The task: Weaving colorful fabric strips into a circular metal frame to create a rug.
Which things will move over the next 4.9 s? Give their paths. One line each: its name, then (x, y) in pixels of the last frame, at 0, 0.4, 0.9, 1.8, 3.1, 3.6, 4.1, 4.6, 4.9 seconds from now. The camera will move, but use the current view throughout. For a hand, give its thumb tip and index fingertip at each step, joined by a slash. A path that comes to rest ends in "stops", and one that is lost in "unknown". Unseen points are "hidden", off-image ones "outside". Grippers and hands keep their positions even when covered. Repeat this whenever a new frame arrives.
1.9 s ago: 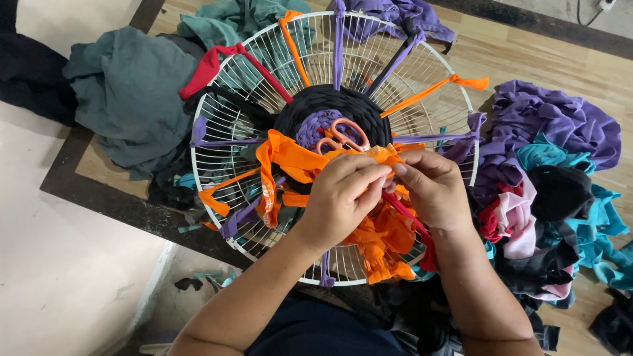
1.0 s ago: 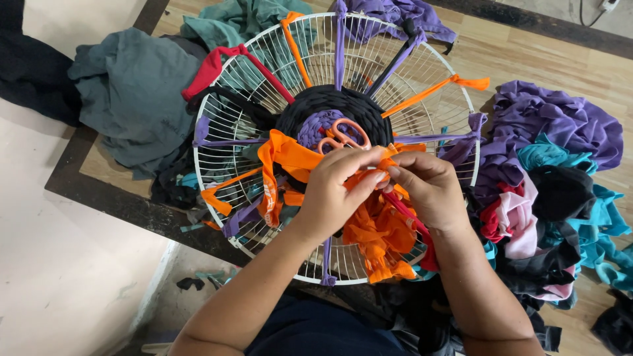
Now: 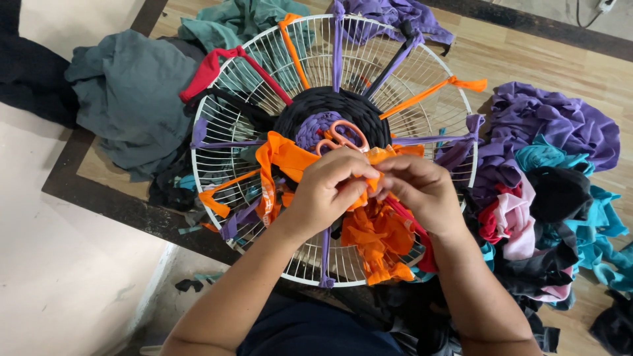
long orange fabric strip: (351, 176) (360, 178) (370, 168) (372, 177) (395, 163) (406, 165) (387, 176) (407, 176) (389, 174)
left hand: (366, 182)/(370, 175) (371, 191)/(373, 183) (357, 181)/(359, 178) (379, 200)/(380, 191) (329, 165)/(331, 164) (352, 177)/(352, 177) (378, 189)/(377, 182) (354, 191)/(357, 187) (368, 195)/(373, 188)
right hand: (387, 180)/(381, 168) (412, 161)/(405, 161) (430, 160)/(433, 134) (392, 197)/(395, 188) (550, 133)/(534, 152) (518, 144)/(494, 144) (392, 195)/(387, 181) (528, 126)/(508, 149) (390, 200)/(390, 188)

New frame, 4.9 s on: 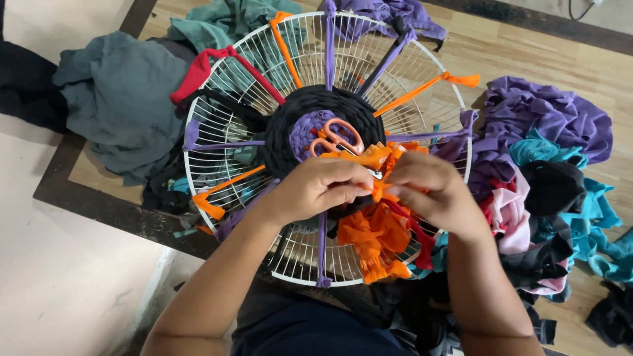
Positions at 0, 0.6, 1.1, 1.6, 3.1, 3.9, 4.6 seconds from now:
long orange fabric strip: (384, 173) (378, 169) (382, 172) (384, 169) (398, 178) (412, 182) (404, 181)
left hand: (363, 194)/(368, 187) (386, 194)/(359, 190) (377, 180)/(366, 182) (370, 169)/(360, 170) (338, 152)/(342, 164) (372, 158)/(348, 170) (369, 166)/(350, 184)
right hand: (386, 199)/(386, 187) (387, 186)/(400, 183) (401, 190)/(405, 192) (390, 196)/(395, 196) (454, 181)/(460, 183) (509, 172)/(499, 171) (446, 181)/(431, 179)

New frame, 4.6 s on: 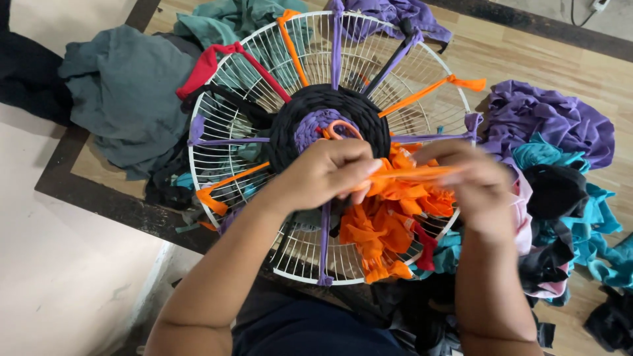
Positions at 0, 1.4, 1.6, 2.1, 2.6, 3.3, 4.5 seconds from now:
long orange fabric strip: (408, 182) (396, 187) (423, 184) (402, 183) (404, 175) (400, 178) (401, 182)
left hand: (373, 166)/(353, 183) (375, 169)/(351, 180) (354, 160)/(346, 173) (383, 175)/(367, 182) (375, 178)/(364, 181) (368, 183)/(365, 174) (373, 181)/(367, 183)
right hand: (450, 183)/(434, 180) (405, 184)/(408, 180) (502, 159)/(499, 167) (414, 171)/(412, 174) (384, 185)/(384, 184) (375, 185)/(377, 174) (397, 180)/(398, 171)

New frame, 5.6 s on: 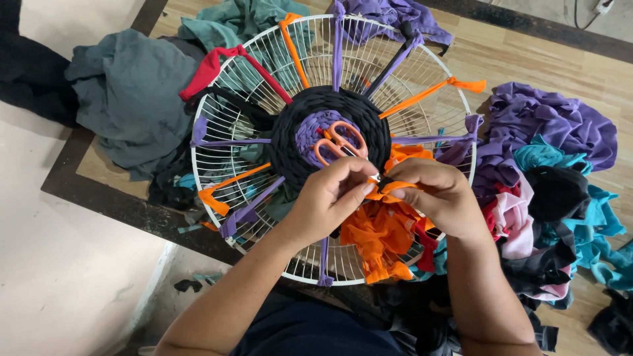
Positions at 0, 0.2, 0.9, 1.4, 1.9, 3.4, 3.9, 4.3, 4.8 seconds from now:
long orange fabric strip: (400, 186) (399, 184) (405, 181) (399, 175) (411, 176) (381, 179) (337, 188) (352, 176) (336, 162)
left hand: (370, 187)/(373, 176) (375, 196)/(376, 182) (378, 209)/(375, 172) (355, 166)/(352, 155) (387, 196)/(379, 145) (385, 199)/(394, 166) (375, 199)/(385, 168) (373, 196)/(383, 158) (375, 198)/(384, 175)
right hand: (395, 195)/(393, 185) (408, 170)/(393, 175) (398, 174)/(401, 170) (407, 201)/(398, 160) (436, 182)/(427, 164) (417, 173)/(409, 163) (386, 178)/(387, 171) (416, 161)/(414, 153) (405, 186)/(398, 169)

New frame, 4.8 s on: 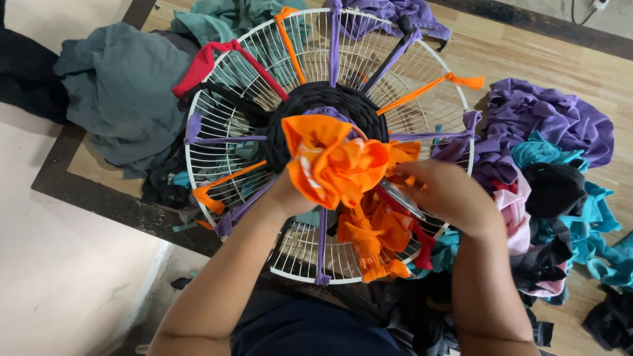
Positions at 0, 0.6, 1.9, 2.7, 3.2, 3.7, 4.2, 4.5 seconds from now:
long orange fabric strip: (334, 162) (359, 194) (318, 161) (324, 154) (317, 158) stops
scissors with salmon handles: (381, 180) (399, 114) (335, 103) stops
left hand: (373, 199)/(382, 176) (362, 213)/(370, 186) (358, 173)/(352, 143) (365, 173)/(367, 150) (343, 165)/(342, 131) (349, 165)/(347, 137) (355, 161)/(352, 141) (354, 163)/(350, 136)
right hand: (403, 187)/(397, 170) (421, 157)/(416, 128) (443, 148)/(444, 135) (381, 200)/(384, 189) (399, 210)/(386, 200) (362, 240)/(347, 208) (382, 224)/(373, 211) (370, 245)/(368, 238)

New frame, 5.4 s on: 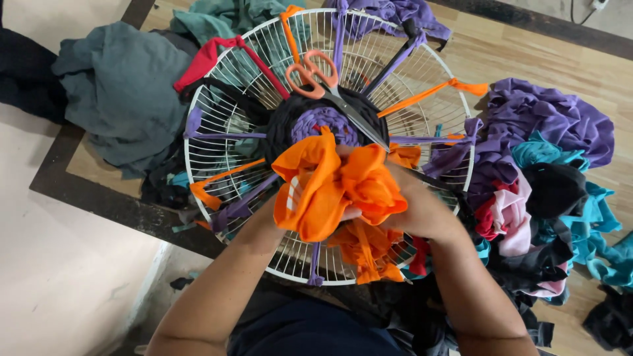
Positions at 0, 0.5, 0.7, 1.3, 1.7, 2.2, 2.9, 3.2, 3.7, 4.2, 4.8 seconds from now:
long orange fabric strip: (338, 184) (370, 165) (379, 174) (363, 205) (375, 212) (378, 192) (381, 172) (395, 167) (393, 169) (371, 195) (351, 190)
round white wire frame with woven rug: (328, 143) (328, 143) (328, 143) (328, 143) (326, 144) (318, 140) (314, 139) (315, 139) (317, 132) (328, 120) (316, 111)
ruffled orange fabric bunch: (366, 247) (366, 247) (366, 247) (366, 247) (366, 247) (366, 247) (366, 247) (366, 247) (351, 243) (291, 212) (244, 173)
left hand: (367, 168)/(376, 138) (382, 166)/(397, 142) (390, 184)/(399, 150) (376, 214)/(383, 194) (373, 218)/(361, 199) (366, 211)/(368, 196) (360, 201)/(370, 182) (365, 216)/(383, 195) (376, 229)/(382, 221) (321, 221)/(322, 220) (341, 222)/(351, 161)
right hand: (369, 207)/(364, 156) (416, 167)/(412, 152) (407, 193)/(390, 167) (384, 206)/(368, 186) (389, 218)/(366, 188) (389, 197)/(382, 180) (384, 193)/(376, 175) (396, 158)/(398, 131) (410, 170)/(391, 163) (388, 209)/(381, 193) (347, 179)/(350, 155)

